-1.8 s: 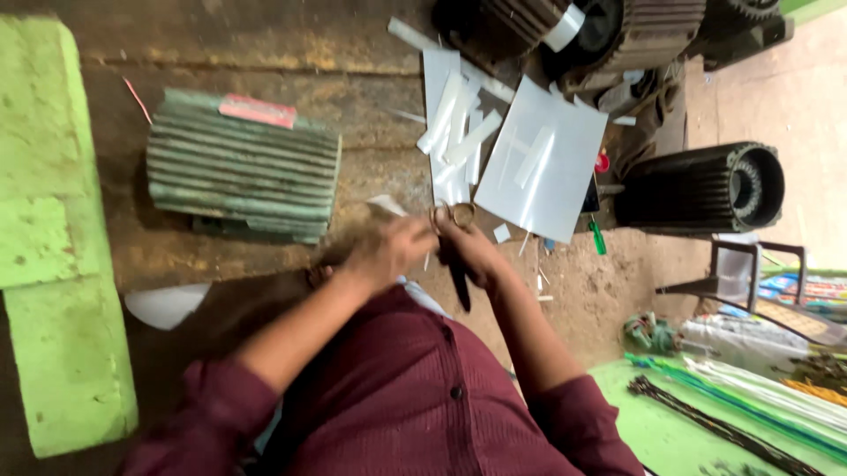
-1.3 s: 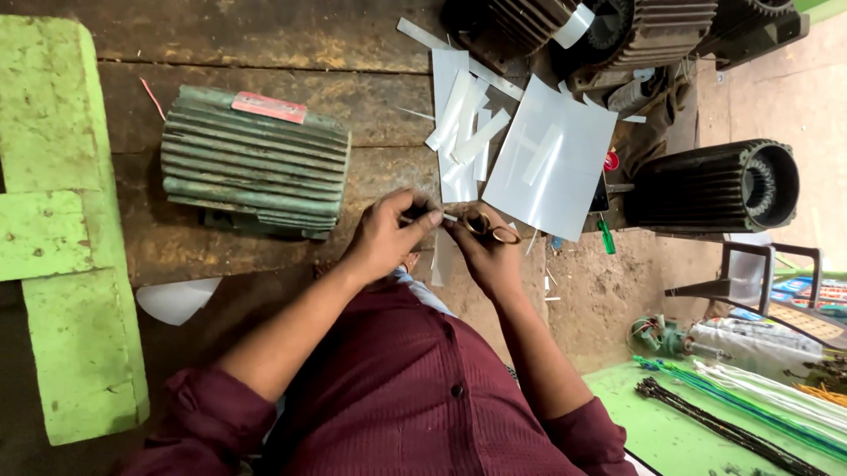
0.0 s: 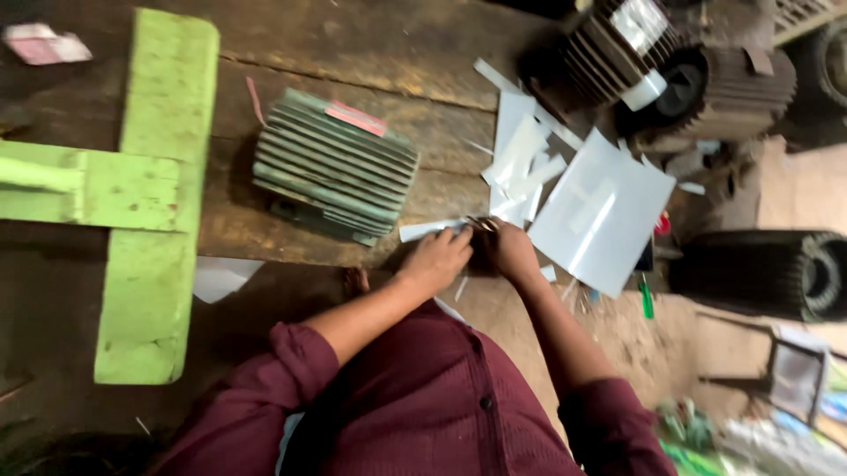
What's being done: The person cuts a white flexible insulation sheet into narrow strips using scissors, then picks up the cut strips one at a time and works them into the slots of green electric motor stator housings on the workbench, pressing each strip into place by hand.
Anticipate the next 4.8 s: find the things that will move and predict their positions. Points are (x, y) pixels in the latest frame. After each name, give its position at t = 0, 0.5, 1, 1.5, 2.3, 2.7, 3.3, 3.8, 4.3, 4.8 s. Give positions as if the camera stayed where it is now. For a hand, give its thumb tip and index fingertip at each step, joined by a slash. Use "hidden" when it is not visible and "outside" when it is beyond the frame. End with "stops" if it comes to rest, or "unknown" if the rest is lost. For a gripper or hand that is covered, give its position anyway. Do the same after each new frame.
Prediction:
brass-handled scissors: (487, 229) (492, 218) (510, 221) stops
white insulation strip: (430, 229) (453, 240) (477, 251) (442, 199) (442, 195) (432, 192) hidden hidden hidden hidden
left hand: (469, 250)/(477, 237) (485, 215)/(493, 194) (465, 246)/(461, 240) (396, 264)/(386, 252) (340, 248)/(389, 203) (325, 222)/(336, 200) (277, 126)/(287, 118) (256, 130)/(281, 139) (137, 154)/(154, 131) (461, 238)/(470, 212)
right hand: (465, 216)/(474, 209) (507, 224)/(523, 195) (478, 264)/(481, 234) (431, 197)/(432, 184) (440, 203)/(443, 192) (434, 203)/(437, 194) (410, 208)/(412, 198) (445, 189)/(455, 173) (471, 135)/(468, 132) (488, 228)/(497, 224)

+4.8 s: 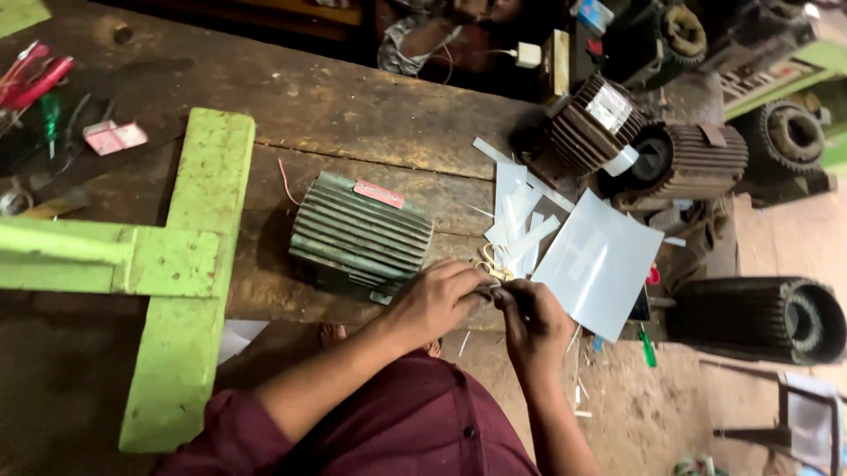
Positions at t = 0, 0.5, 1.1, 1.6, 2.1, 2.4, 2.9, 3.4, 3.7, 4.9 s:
brass-handled scissors: (498, 270) (498, 270) (498, 270) (498, 270) (498, 270) (498, 270) (498, 270) (498, 270) (498, 270) (500, 292)
white insulation strip: (491, 286) (575, 297) (605, 355) (597, 360) (565, 341) (522, 338) (533, 343) (523, 344) (527, 345) (463, 287)
left hand: (482, 302)/(489, 279) (584, 242)/(589, 217) (598, 340)/(601, 331) (609, 354)/(602, 340) (557, 348)/(560, 325) (525, 346)/(512, 319) (528, 341)/(529, 332) (528, 328)/(530, 323) (531, 330)/(524, 319) (490, 319)/(498, 289)
right hand: (504, 292)/(512, 288) (612, 303)/(614, 289) (605, 339)/(607, 332) (604, 339)/(602, 335) (573, 343)/(576, 337) (560, 342)/(559, 329) (543, 349)/(544, 341) (538, 334)/(545, 333) (544, 335)/(549, 329) (491, 289)/(498, 279)

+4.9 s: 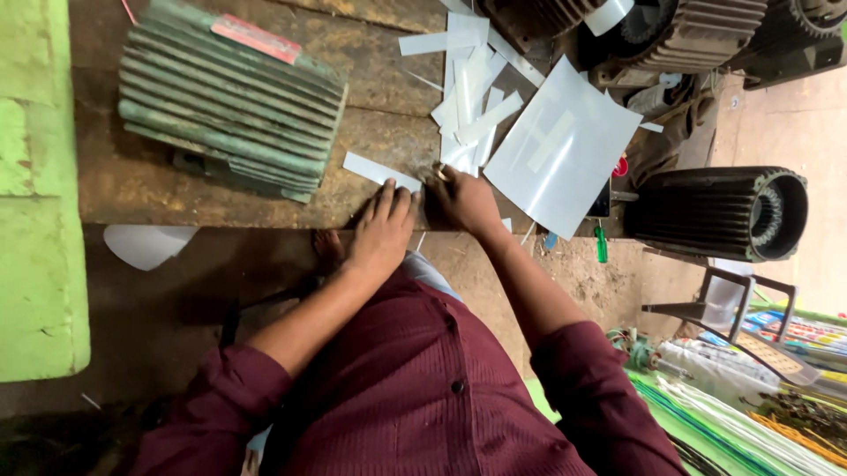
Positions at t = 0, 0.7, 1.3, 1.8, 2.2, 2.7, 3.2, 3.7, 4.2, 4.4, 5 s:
brass-handled scissors: (441, 180) (468, 185) (486, 197) (473, 192) (433, 180) (461, 157) stops
white insulation strip: (381, 172) (368, 186) (451, 211) (361, 149) (377, 164) (378, 164) (437, 187) (375, 142) (378, 146) (374, 140) hidden
left hand: (415, 212)/(426, 175) (424, 191)/(439, 165) (457, 250)/(445, 233) (441, 158)/(439, 157) (421, 227)/(426, 167) (434, 192)/(450, 176) (422, 176)/(409, 157) (347, 220)/(332, 208) (321, 233)/(302, 222) (313, 217)/(296, 205) (165, 114)/(153, 109)
right hand: (421, 175)/(431, 163) (446, 168)/(450, 175) (458, 189)/(460, 177) (447, 166)/(456, 172) (417, 174)/(429, 164) (447, 154)/(466, 143) (434, 199)/(440, 168) (363, 144)/(361, 129) (379, 157)/(386, 131) (365, 147)/(370, 134) (356, 154)/(364, 145)

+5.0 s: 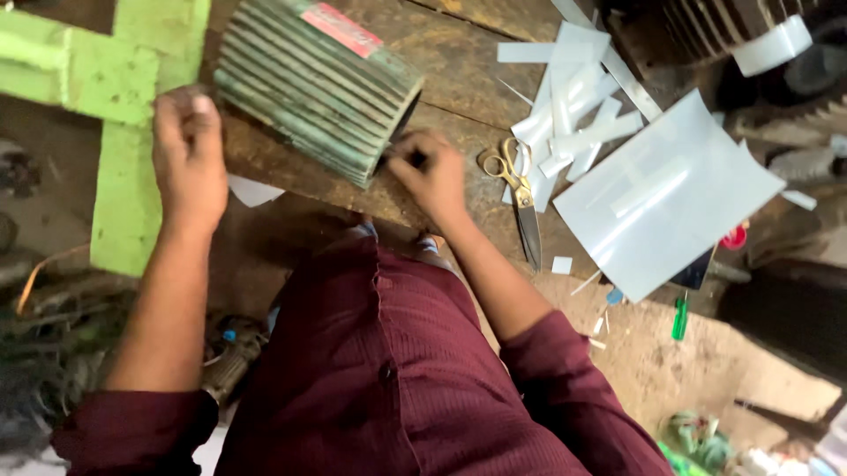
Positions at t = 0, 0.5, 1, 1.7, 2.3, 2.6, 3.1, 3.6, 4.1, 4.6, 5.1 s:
white insulation strip: hidden hidden hidden (394, 185) (485, 269) (510, 293) (496, 267) (441, 226) (429, 239) (416, 252) (403, 292)
left hand: (206, 93)/(206, 86) (190, 53)/(231, 31) (153, 52)/(198, 45) (341, 232)/(340, 212) (476, 262)/(480, 249) (514, 283)/(519, 267) (508, 280)/(500, 256) (416, 245)/(401, 209) (401, 244)/(402, 228) (400, 250)/(406, 234) (423, 264)/(424, 242)
right hand: (394, 159)/(404, 152) (365, 163)/(369, 153) (373, 171)/(368, 153) (413, 241)/(407, 217) (496, 288)/(504, 280) (532, 280)/(538, 276) (526, 277)/(526, 269) (486, 233)/(490, 211) (426, 257)/(430, 244) (419, 273)/(424, 261) (453, 274)/(460, 259)

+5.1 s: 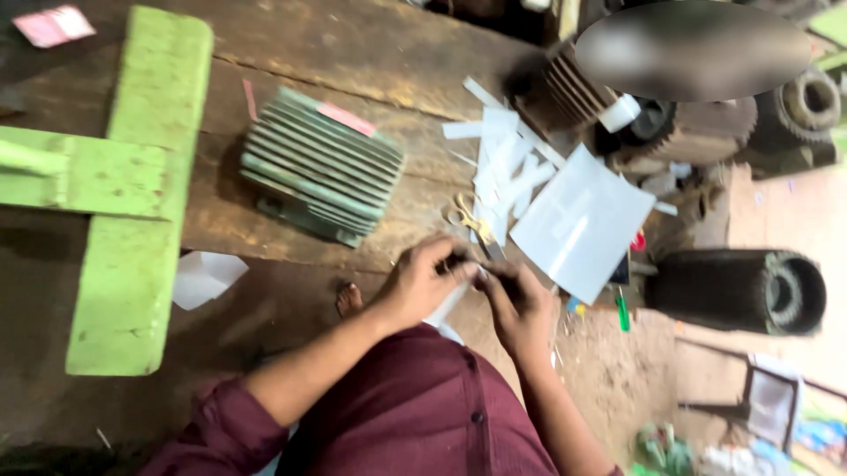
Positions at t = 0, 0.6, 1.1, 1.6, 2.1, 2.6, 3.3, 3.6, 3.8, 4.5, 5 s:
brass-handled scissors: (480, 230) (477, 233) (460, 256) (479, 244) (504, 281) (496, 277) (459, 264) (474, 236) (479, 234) (483, 249) (483, 249)
white insulation strip: (453, 297) (405, 229) (412, 227) (393, 238) (464, 275) (478, 238) (421, 233) (419, 234) (419, 229) (420, 211) (399, 194)
left hand: (473, 265)/(468, 250) (454, 254)/(456, 242) (441, 257)/(447, 231) (440, 264)/(464, 238) (466, 254)/(455, 244) (474, 233)/(469, 227) (451, 271)/(456, 244) (456, 262)/(464, 248) (461, 245)/(470, 233) (397, 250)/(389, 238) (354, 276)/(343, 266)
right hand: (486, 277)/(487, 265) (469, 229)/(483, 212) (446, 245)/(443, 230) (463, 235)/(466, 241) (470, 260)/(474, 252) (478, 256)/(488, 247) (462, 253)/(462, 244) (469, 232)/(479, 226) (492, 235)/(506, 212) (418, 214)/(419, 200) (395, 195)/(398, 185)

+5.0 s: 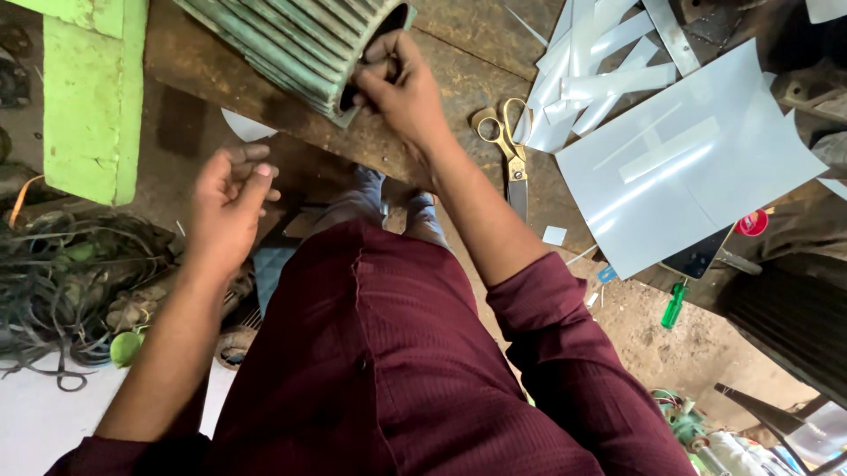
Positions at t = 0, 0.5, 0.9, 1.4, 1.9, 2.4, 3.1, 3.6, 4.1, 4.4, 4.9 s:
green finned motor stator housing: (298, 37) (298, 37) (298, 37) (298, 37) (298, 37) outside outside outside outside stops
white insulation strip: (361, 66) (368, 91) (351, 79) hidden hidden hidden hidden hidden hidden hidden hidden
white insulation strip: hidden hidden hidden hidden hidden hidden hidden hidden hidden (567, 45) (528, 99)
left hand: (267, 170)/(263, 153) (178, 71)/(178, 64) outside outside outside outside outside outside outside (184, 94)/(182, 70) (418, 236)/(412, 208)
right hand: (353, 68)/(363, 52) (366, 105)/(376, 89) (355, 97)/(370, 94) (347, 92)/(356, 79) (337, 90)/(363, 81) (305, 139)/(322, 106) outside (315, 38)/(330, 31) (520, 16)/(545, 6) (534, 43)/(564, 22) (545, 105)/(551, 105)

